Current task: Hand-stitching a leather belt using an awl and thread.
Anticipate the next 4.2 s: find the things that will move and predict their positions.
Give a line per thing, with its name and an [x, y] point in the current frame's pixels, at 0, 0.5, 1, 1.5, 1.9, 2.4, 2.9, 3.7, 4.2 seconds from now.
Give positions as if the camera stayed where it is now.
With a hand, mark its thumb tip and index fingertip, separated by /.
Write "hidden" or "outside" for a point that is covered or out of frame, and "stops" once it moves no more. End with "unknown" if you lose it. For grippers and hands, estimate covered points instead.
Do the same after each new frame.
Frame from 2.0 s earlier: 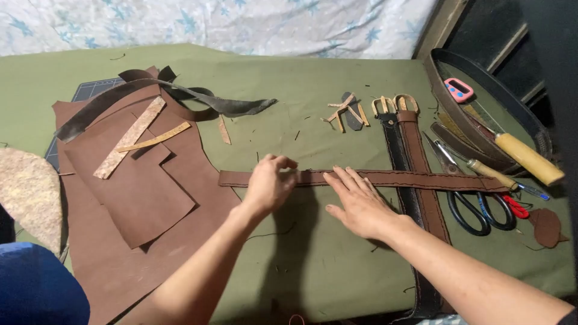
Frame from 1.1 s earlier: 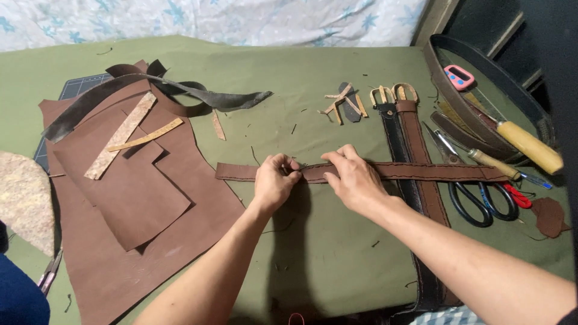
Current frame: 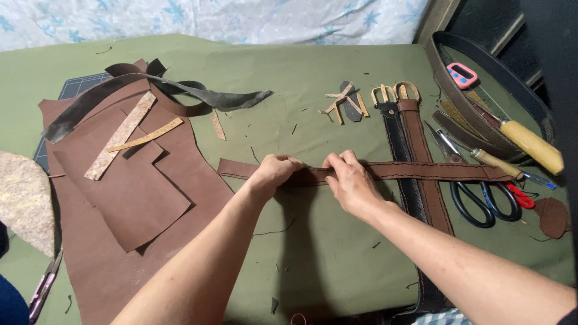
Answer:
stitched brown leather strap: [370, 171] [369, 171] [367, 173] [359, 174] [366, 177] [365, 177] [365, 175] [361, 174] [360, 175]
small wooden-handled awl: [488, 159] [488, 159] [488, 159] [488, 159] [467, 153] [435, 144] [395, 133] [331, 210] [330, 208]
left hand: [303, 166]/[302, 167] [305, 173]/[302, 172] [303, 173]/[302, 169] [250, 175]/[248, 162] [298, 203]/[292, 178] [279, 201]/[291, 178] [296, 179]/[289, 178] [303, 177]/[299, 173] [302, 175]/[299, 174]
right hand: [330, 182]/[326, 171] [330, 182]/[326, 170] [377, 179]/[368, 166] [353, 197]/[345, 180] [477, 147]/[473, 151] [471, 156]/[476, 154] [402, 112]/[405, 110] [320, 190]/[322, 169] [321, 187]/[322, 168]

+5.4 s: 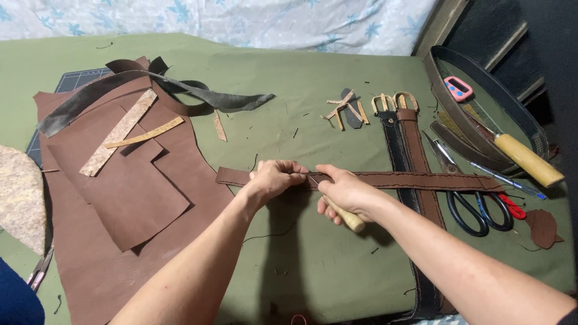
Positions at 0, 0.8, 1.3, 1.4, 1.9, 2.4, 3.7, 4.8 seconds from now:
small wooden-handled awl: [336, 207] [340, 221] [335, 225] [335, 225] [340, 228] [336, 215] [336, 210] hidden
left hand: [303, 178]/[303, 177] [306, 180]/[307, 180] [303, 184]/[305, 182] [303, 183]/[304, 180] [300, 182]/[300, 183] [302, 184]/[302, 187] [270, 178]/[266, 171] unknown
right hand: [325, 189]/[321, 175] [320, 186]/[318, 175] [317, 187]/[315, 182] [315, 188]/[314, 182] [317, 188]/[307, 176] [316, 187]/[312, 175] [311, 184]/[323, 167] [305, 207]/[305, 178]

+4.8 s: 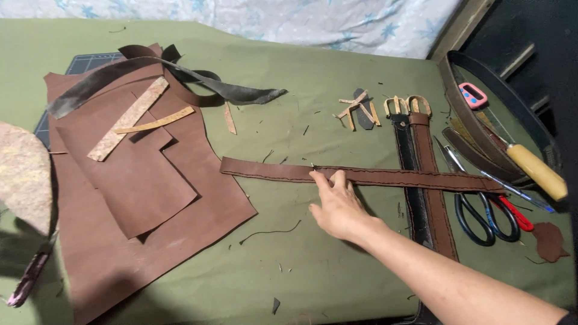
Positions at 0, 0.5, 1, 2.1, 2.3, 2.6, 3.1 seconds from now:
black thread spool: hidden hidden hidden [215, 41] [146, 64] [146, 71] [199, 63]
right hand: [314, 207]/[315, 177] [313, 207]/[314, 176] [314, 209]/[315, 177] [368, 98]/[359, 108] [415, 66]/[402, 78] [415, 53]/[406, 53] [296, 123]/[290, 137]

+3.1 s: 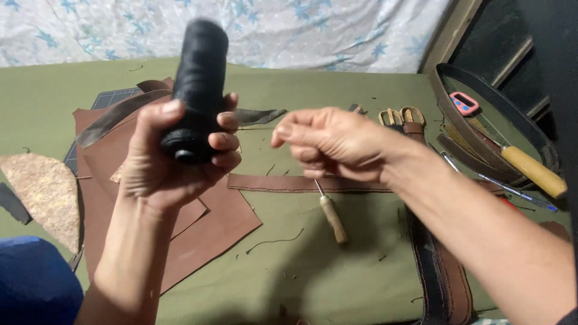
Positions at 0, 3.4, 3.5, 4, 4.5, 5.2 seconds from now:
black thread spool: [198, 90] [176, 155] [221, 160] [235, 176] [216, 165] [261, 158]
left hand: [179, 109]/[230, 98] [195, 125]/[214, 125] [240, 132]/[258, 132] [242, 140]/[272, 143] [225, 156]/[248, 150] [286, 167]/[283, 153]

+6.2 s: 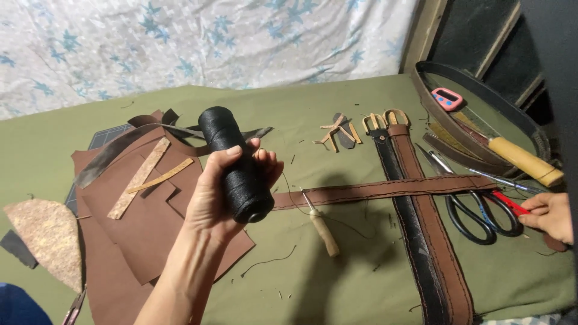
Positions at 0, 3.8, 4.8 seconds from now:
black thread spool: [235, 164] [212, 164] [209, 163]
red thread snips: [510, 204] [510, 204] [542, 195]
left hand: [238, 148]/[250, 144] [222, 149]/[225, 155] [210, 144]/[223, 146]
right hand: [517, 217]/[523, 205] [523, 199]/[523, 193] [541, 214]/[500, 184]

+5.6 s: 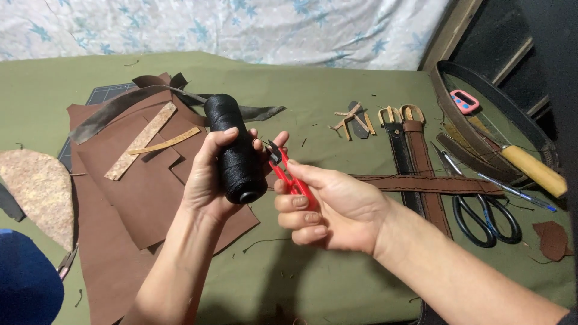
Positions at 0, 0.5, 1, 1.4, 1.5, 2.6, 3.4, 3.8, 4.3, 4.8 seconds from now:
black thread spool: [235, 149] [235, 152] [236, 151] [238, 155] [238, 156] [242, 158] [226, 161] [205, 159] [69, 180] [67, 178]
red thread snips: [289, 176] [290, 173] [295, 176] [291, 171] [292, 171] [291, 173] [299, 152] [319, 149] [329, 164] [327, 164]
left hand: [238, 131]/[249, 135] [238, 136]/[249, 141] [239, 135]/[254, 141] [243, 139]/[258, 145] [242, 139]/[257, 145] [249, 144]/[262, 148] [227, 147]/[244, 148] [214, 156]/[220, 155] [97, 181]/[63, 187] [98, 185]/[50, 188]
right hand: [283, 161]/[286, 188] [284, 159]/[291, 183] [294, 159]/[296, 188] [289, 159]/[297, 185] [290, 159]/[297, 184] [291, 163]/[285, 182] [282, 173]/[278, 156] [305, 157]/[306, 178] [314, 172]/[315, 190] [311, 172]/[312, 190]

